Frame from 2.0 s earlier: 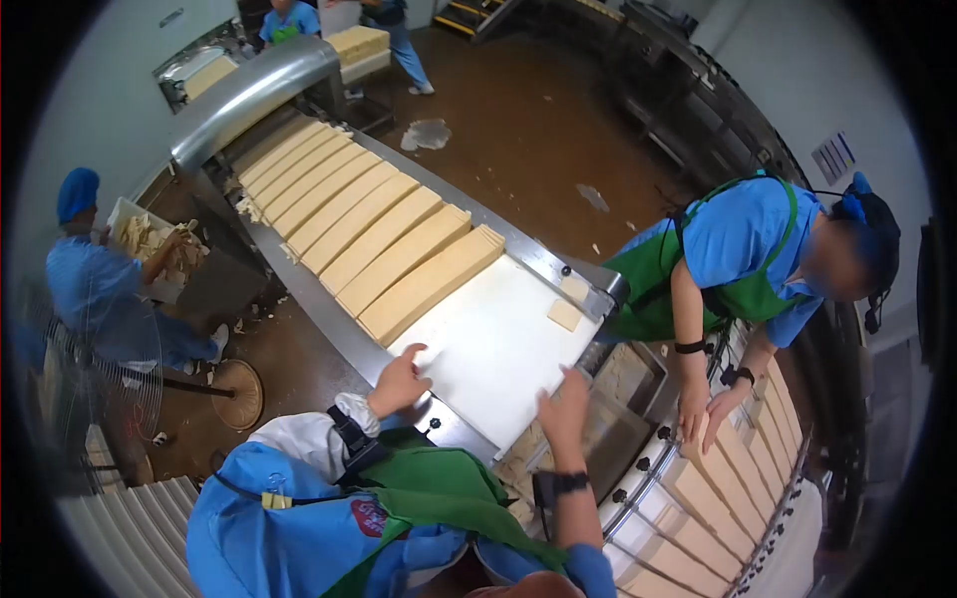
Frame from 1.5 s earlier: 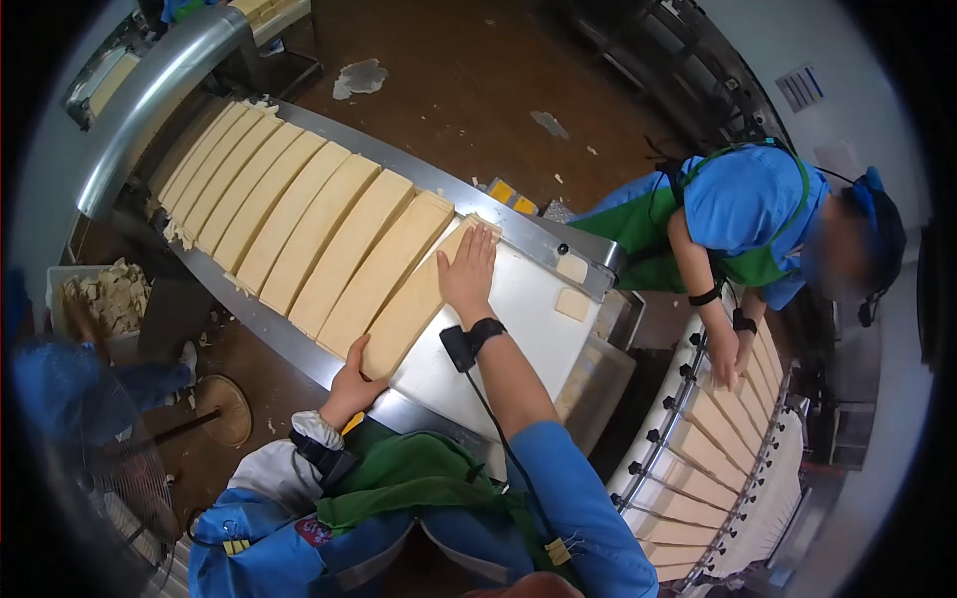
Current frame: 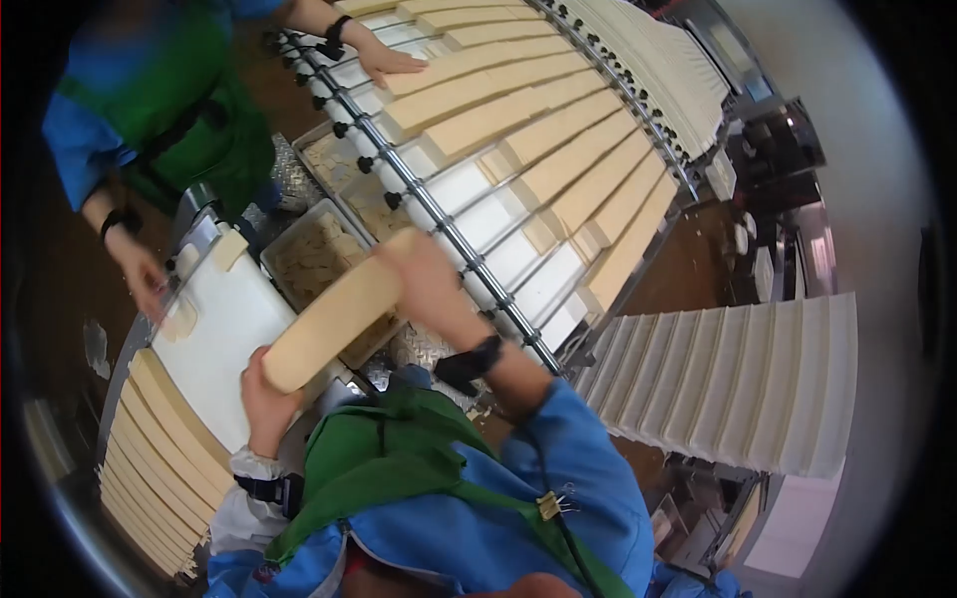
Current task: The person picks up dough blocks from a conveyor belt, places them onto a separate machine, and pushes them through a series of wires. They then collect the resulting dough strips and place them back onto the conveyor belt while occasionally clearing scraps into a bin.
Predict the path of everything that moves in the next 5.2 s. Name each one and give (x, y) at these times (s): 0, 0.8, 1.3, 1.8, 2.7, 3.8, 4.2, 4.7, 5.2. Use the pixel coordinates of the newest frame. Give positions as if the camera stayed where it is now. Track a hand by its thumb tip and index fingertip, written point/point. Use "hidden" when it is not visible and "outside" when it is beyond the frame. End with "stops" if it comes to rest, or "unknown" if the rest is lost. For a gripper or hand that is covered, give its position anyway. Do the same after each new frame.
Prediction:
long pale dough block: (341, 311) (546, 314) (554, 309) (565, 289) (582, 277) (603, 252) stops
long pale dough block: (158, 481) (158, 481) (158, 481) (158, 481) (158, 481) (158, 481) (158, 481) (158, 481) (190, 417)
small square dough piece: hidden hidden hidden hidden (520, 328) (363, 304) hidden hidden hidden
left hand: (298, 387)/(273, 348) (524, 382)/(510, 336) (537, 375)/(522, 330) (550, 349)/(528, 309) (520, 334)/(518, 298) (354, 312)/(333, 283) (362, 324)/(339, 294) (282, 406)/(274, 398) (243, 473)/(219, 478)
right hand: (390, 277)/(377, 252) (558, 242)/(572, 241) (565, 235)/(588, 242) (586, 225)/(599, 229) (538, 324)/(560, 281) (573, 312)/(611, 278) (541, 301)/(578, 258) (525, 281)/(545, 231) (181, 450)/(157, 431)

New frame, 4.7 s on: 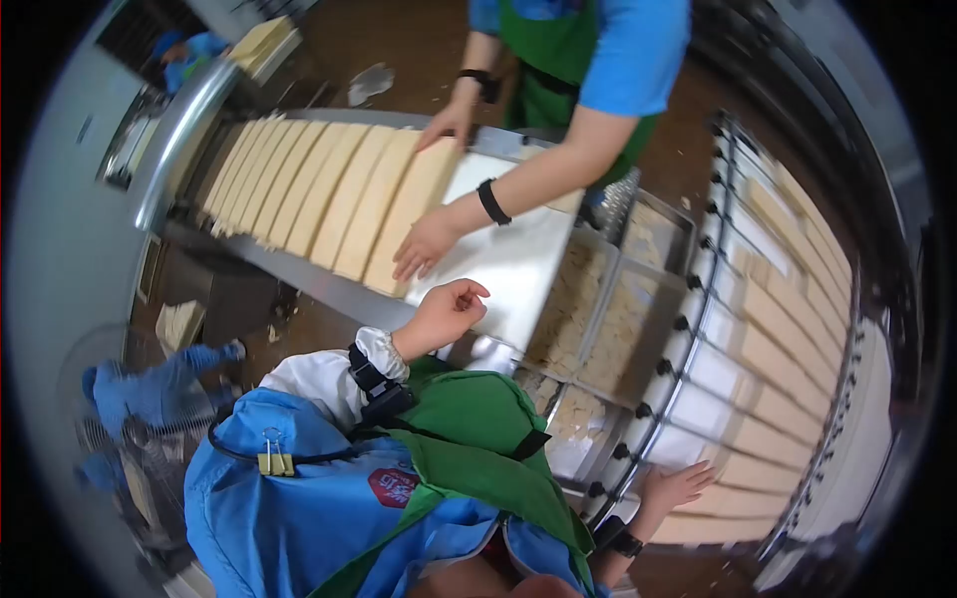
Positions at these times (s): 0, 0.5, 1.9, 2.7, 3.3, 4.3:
long pale dough block: (374, 203) (368, 196) (436, 245) (686, 408) (702, 411) (718, 420)
small square dough piece: hidden hidden hidden hidden (668, 390) (613, 353)
left hand: (481, 310)/(483, 299) (367, 279)/(347, 253) (392, 272)/(398, 241) (651, 425)/(675, 377) (671, 396)/(683, 362) (604, 348)/(625, 327)
right hand: (662, 467)/(711, 459) (378, 211)/(383, 179) (491, 259)/(505, 219) (708, 432)/(727, 402) (694, 420)/(703, 423) (690, 458)/(717, 459)

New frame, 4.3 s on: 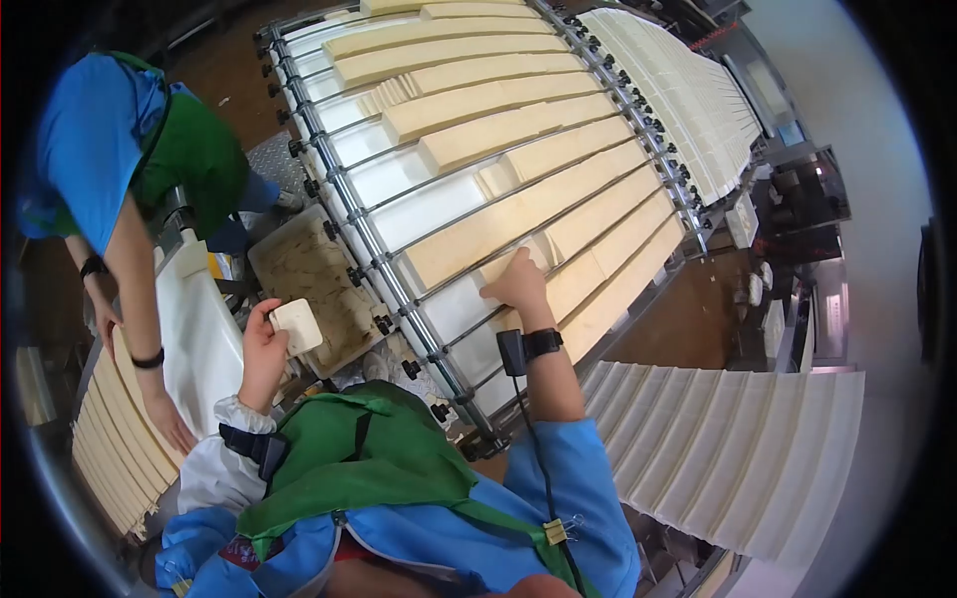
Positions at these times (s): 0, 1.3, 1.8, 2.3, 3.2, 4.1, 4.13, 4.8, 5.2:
long pale dough block: hidden (149, 441) (149, 441) (149, 441) (137, 414) (165, 369) (168, 370) (350, 238) (412, 208)
left hand: (284, 334)/(280, 301) (217, 483)/(205, 473) (263, 540)/(256, 535) (254, 520)/(250, 515) (197, 467)/(172, 453) (195, 438)/(164, 406) (195, 436)/(165, 405) (301, 304)/(278, 256) (353, 231)/(330, 199)
right hand: (487, 293)/(518, 262) (225, 390)/(202, 375) (230, 431)/(216, 434) (243, 420)/(232, 413) (124, 369)/(111, 341) (175, 330)/(187, 281) (184, 336)/(188, 288) (423, 217)/(420, 169) (460, 154)/(487, 171)

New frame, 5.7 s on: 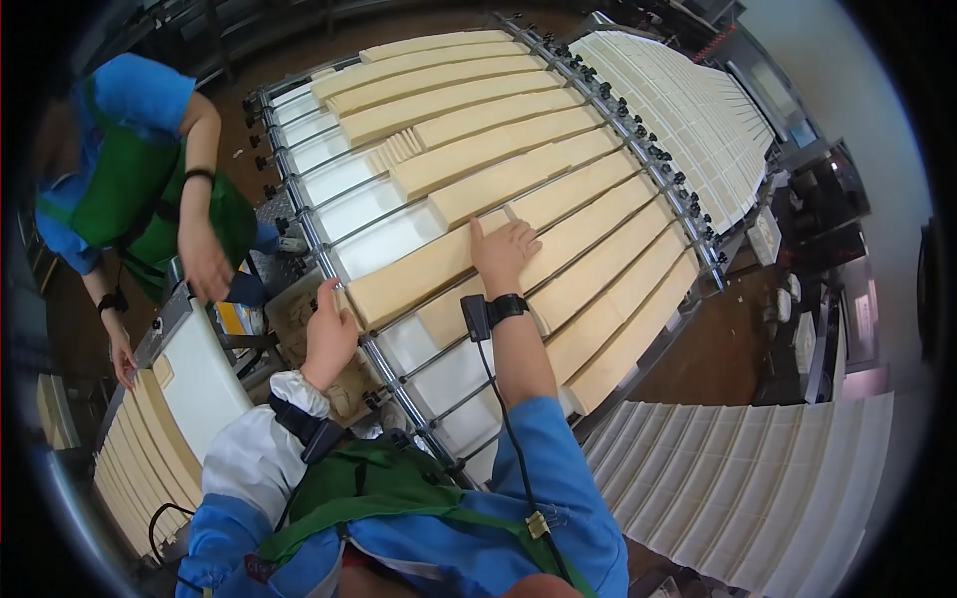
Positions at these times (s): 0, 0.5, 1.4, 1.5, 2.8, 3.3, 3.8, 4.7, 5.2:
long pale dough block: (426, 271) (439, 259) (460, 253) stops
long pale dough block: hidden hidden (170, 448) (173, 447) (233, 426) (497, 481) (516, 458) (556, 417) (556, 417)
small square dough piece: hidden hidden hidden hidden hidden hidden (470, 508) (378, 461) hidden
left hand: (341, 310)/(333, 279) (346, 310)/(337, 278) (206, 507)/(186, 506) (207, 505)/(188, 503) (211, 471)/(189, 442) (441, 560)/(442, 512) (479, 510)/(464, 472) (367, 467)/(368, 421) (276, 444)/(257, 410)
right hand: (474, 224)/(517, 221) (377, 310)/(394, 267) (154, 464)/(139, 450) (149, 454)/(134, 436) (239, 412)/(228, 391) (558, 461)/(538, 426) (530, 487)/(536, 470) (434, 413)/(458, 367) (424, 327)/(462, 291)

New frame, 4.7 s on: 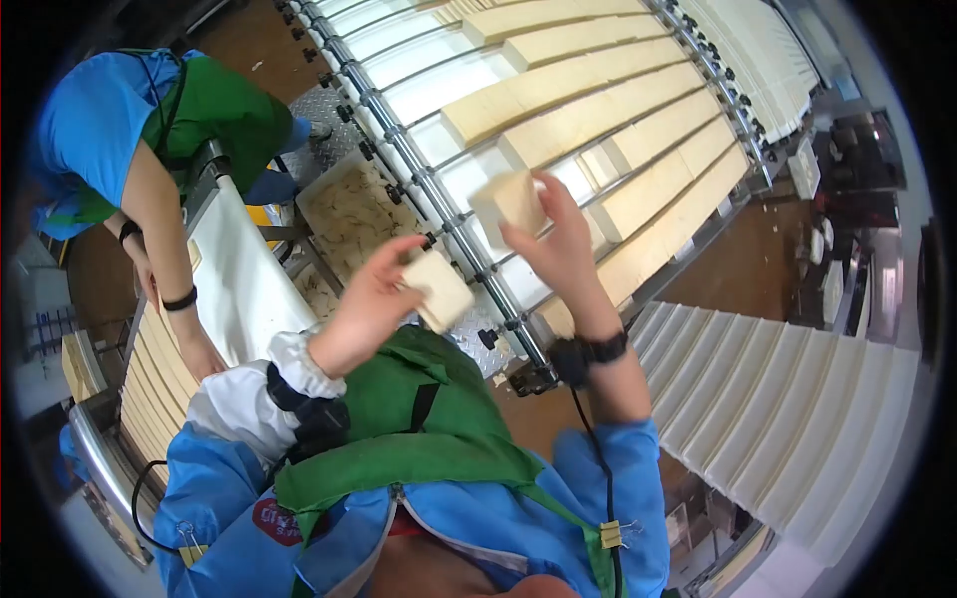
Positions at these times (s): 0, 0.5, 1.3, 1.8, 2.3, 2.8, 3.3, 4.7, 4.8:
white plastic bin: (878, 456) (878, 456) (878, 456) (851, 499) (878, 481) (884, 454) (846, 456) (336, 254) (348, 249)
left hand: (423, 296)/(427, 241) (312, 292)/(292, 256) (463, 328)/(461, 316) (495, 283)/(477, 297) (588, 310)/(568, 289) (729, 410)/(730, 389) (754, 434)/(730, 433) (373, 336)/(365, 325) (366, 336)/(353, 326)
right hand: (507, 226)/(534, 175) (483, 164)/(526, 125) (684, 489)/(693, 497) (820, 540)/(811, 551) unknown

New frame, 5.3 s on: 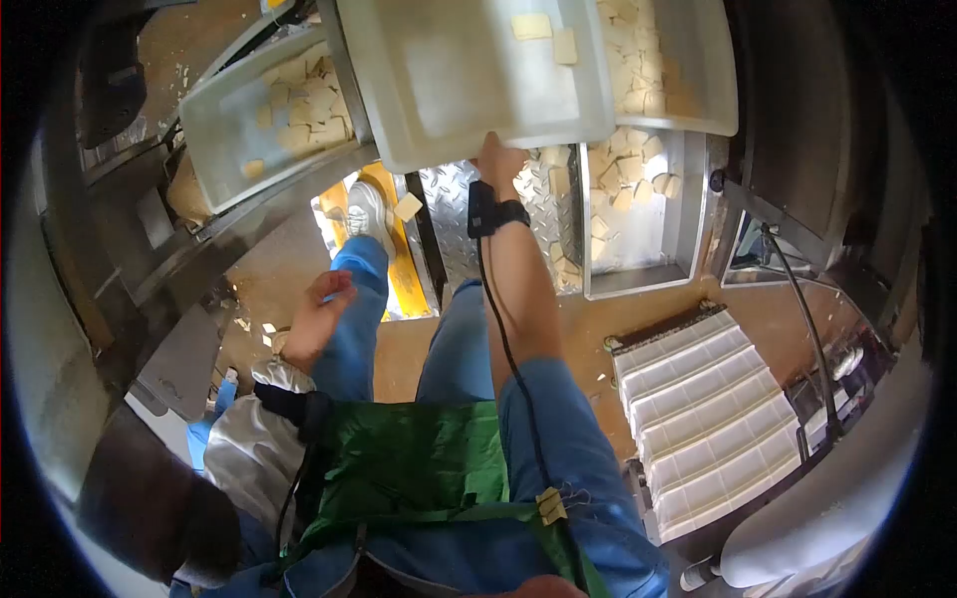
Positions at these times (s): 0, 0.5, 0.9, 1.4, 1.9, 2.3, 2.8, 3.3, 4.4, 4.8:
white plastic bin: (478, 60) (474, 62) (424, 5) hidden hidden hidden hidden hidden hidden hidden
left hand: (351, 291)/(349, 277) (343, 309)/(342, 292) (341, 329)/(341, 307) (355, 374)/(353, 350) (156, 530)/(109, 480) unknown
right hand: (490, 129)/(503, 136) (488, 131)/(488, 144) (467, 119)/(465, 126) (448, 265)/(456, 256) unknown

